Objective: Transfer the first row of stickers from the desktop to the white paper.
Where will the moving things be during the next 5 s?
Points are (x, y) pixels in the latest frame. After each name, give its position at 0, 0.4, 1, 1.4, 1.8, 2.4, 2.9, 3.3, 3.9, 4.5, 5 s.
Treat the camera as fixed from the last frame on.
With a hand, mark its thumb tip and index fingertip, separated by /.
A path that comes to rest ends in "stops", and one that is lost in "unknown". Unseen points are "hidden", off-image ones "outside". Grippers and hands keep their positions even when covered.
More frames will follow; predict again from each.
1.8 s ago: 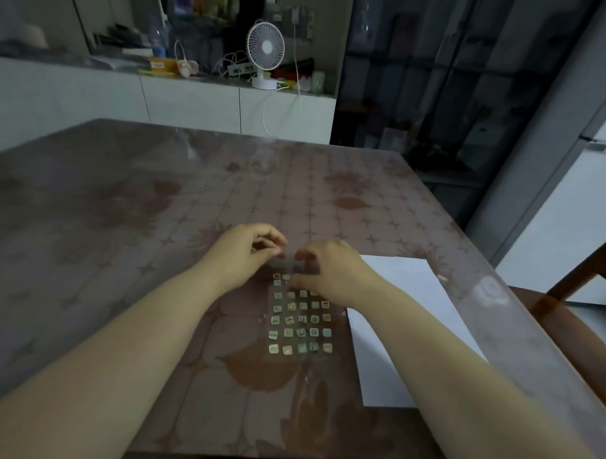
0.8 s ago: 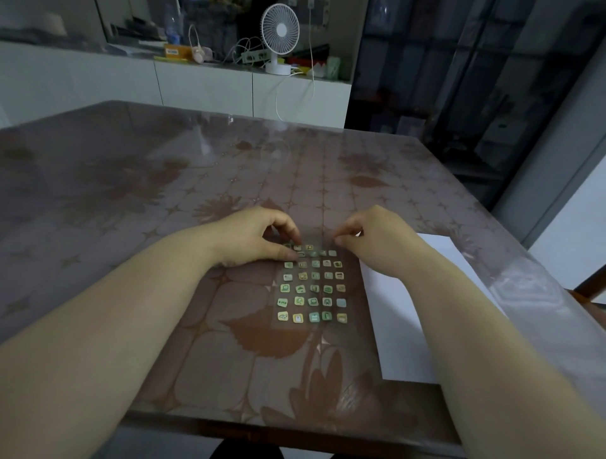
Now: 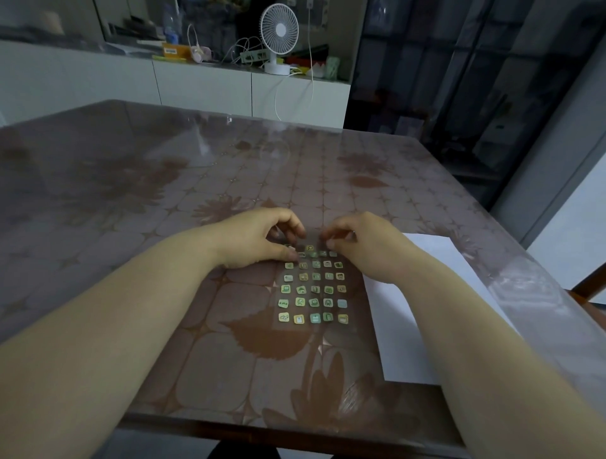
pale yellow sticker: hidden hidden (329, 220) (350, 217) (383, 206) (365, 237) (364, 238) (363, 237) hidden hidden hidden
dark green sticker: (288, 247) (288, 247) (288, 247) (288, 247) hidden hidden hidden hidden hidden (303, 223) (319, 217)
left hand: (303, 259)/(309, 237) (304, 258)/(308, 236) (304, 249)/(310, 244) (300, 237)/(307, 237) (305, 239)/(310, 237) (309, 241)/(313, 240) (309, 242)/(315, 241) (302, 245)/(306, 239) (296, 249)/(298, 240) (301, 225)/(303, 219) (321, 215)/(327, 191)
right hand: (327, 236)/(315, 235) (292, 242)/(288, 240) (328, 215)/(329, 221) (346, 218)/(353, 209) (383, 202)/(384, 203) (366, 234)/(368, 231) (363, 234)/(369, 227) (362, 234)/(368, 233) (302, 253)/(292, 238) (304, 221)/(306, 222) (317, 214)/(319, 221)

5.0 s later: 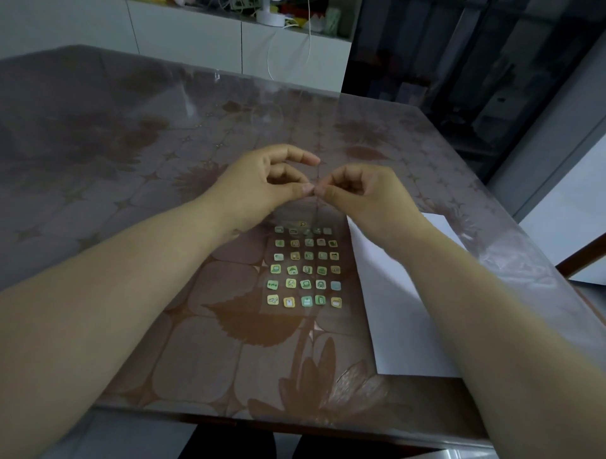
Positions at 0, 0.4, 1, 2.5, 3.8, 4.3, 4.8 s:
dark green sticker: (314, 190) (374, 206) (368, 217) (369, 216) hidden (371, 217) (371, 217)
yellow sticker: (302, 224) (302, 224) (302, 224) (302, 224) (300, 225) (336, 184) (381, 217)
left hand: (316, 188)/(325, 161) (308, 202)/(316, 179) (303, 208)/(313, 194) (297, 213)/(310, 198) (298, 213)/(306, 195) (298, 218)/(305, 213) (306, 221)/(311, 209)
right hand: (312, 187)/(314, 194) (374, 204)/(374, 214) (367, 210)/(377, 219) (364, 210)/(374, 209) (302, 220)/(299, 219) (333, 181)/(332, 184) (377, 213)/(378, 217)

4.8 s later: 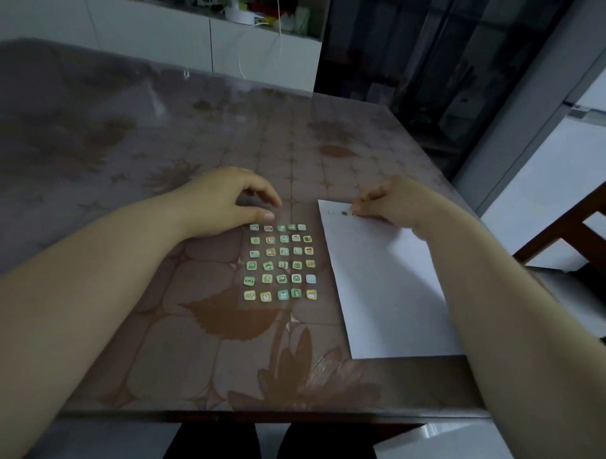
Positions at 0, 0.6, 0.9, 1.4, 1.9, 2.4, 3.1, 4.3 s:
green patterned sticker: (292, 227) (292, 227) (292, 227) (292, 227) (292, 227) (288, 227) (331, 180) (364, 214)
left hand: (280, 218)/(285, 206) (273, 212)/(276, 201) (271, 215)/(279, 205) (273, 216)/(281, 207) (274, 220)/(290, 206) (277, 221)/(298, 202) (280, 219)/(298, 201) (287, 225)/(303, 209)
right hand: (349, 209)/(350, 212) (350, 210)/(355, 209) (359, 207)/(359, 207) (355, 203)/(351, 206) (300, 221)/(290, 215) (283, 223)/(285, 224) (328, 182)/(326, 187) (361, 212)/(366, 207)

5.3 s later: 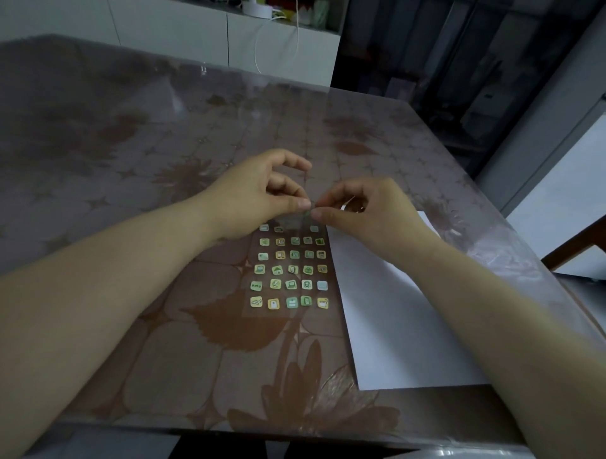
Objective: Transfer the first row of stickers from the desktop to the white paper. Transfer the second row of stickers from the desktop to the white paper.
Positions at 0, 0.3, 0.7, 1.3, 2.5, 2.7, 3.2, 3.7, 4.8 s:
mint green sticker: (312, 207) (313, 208) (378, 190) (390, 218) stops
pale blue sticker: (314, 228) (314, 228) (314, 228) (314, 228) (314, 228) (314, 228) (314, 228) (313, 227) (402, 219)
left hand: (314, 205)/(319, 168) (315, 207)/(323, 171) (303, 196)/(315, 177) (292, 203)/(304, 196) (297, 220)/(311, 214) (300, 220)/(314, 214) (304, 218)/(319, 190) (306, 233)/(321, 193) (302, 225)/(319, 201)
right hand: (307, 211)/(313, 209) (306, 213)/(312, 213) (376, 190)/(374, 193) (390, 214)/(394, 217) (384, 213)/(395, 213) (396, 200)/(403, 212) (316, 230)/(309, 212) (313, 222)/(308, 213) (400, 217)/(403, 208)

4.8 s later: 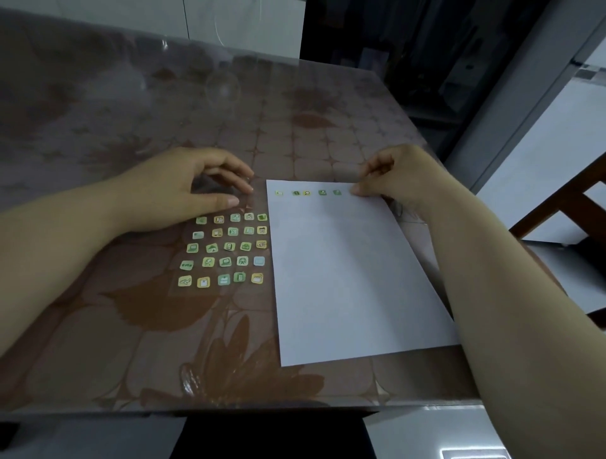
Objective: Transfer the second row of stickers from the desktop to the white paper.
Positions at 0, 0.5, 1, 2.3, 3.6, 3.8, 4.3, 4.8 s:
pale blue patterned sticker: (201, 207) (201, 207) (207, 203) (292, 176) (279, 204) hidden hidden hidden
left hand: (242, 202)/(259, 175) (203, 212)/(217, 204) (206, 207)/(209, 199) (217, 183)/(228, 158) (217, 188)/(228, 173) (213, 201)/(229, 172) (209, 206)/(226, 173) (213, 216)/(230, 174)
right hand: (350, 189)/(354, 181) (320, 159)/(323, 155) (215, 199)/(214, 199) (290, 177)/(294, 181) (276, 204)/(291, 188) (233, 191)/(233, 191) (212, 205)/(211, 199) (216, 203)/(216, 204)

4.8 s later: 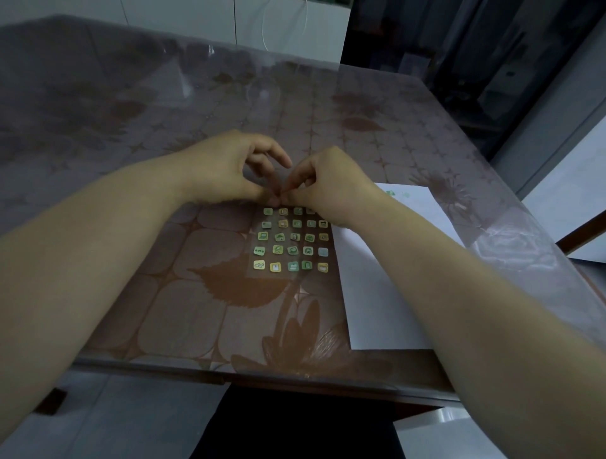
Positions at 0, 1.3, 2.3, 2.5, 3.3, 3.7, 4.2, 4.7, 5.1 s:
cream patterned sticker: (283, 201) (283, 201) (279, 200) (279, 201) (279, 201) (280, 200) (282, 199) (368, 170) (351, 202)
left hand: (277, 208)/(294, 170) (283, 201)/(287, 198) (275, 201)/(282, 189) stops
right hand: (281, 197)/(279, 197) (300, 165)/(313, 187) (277, 199)/(277, 197) (279, 201)/(277, 200) (276, 198)/(277, 197) (279, 199)/(278, 197) (279, 191)/(289, 201) (363, 167)/(371, 176) (347, 194)/(354, 202)

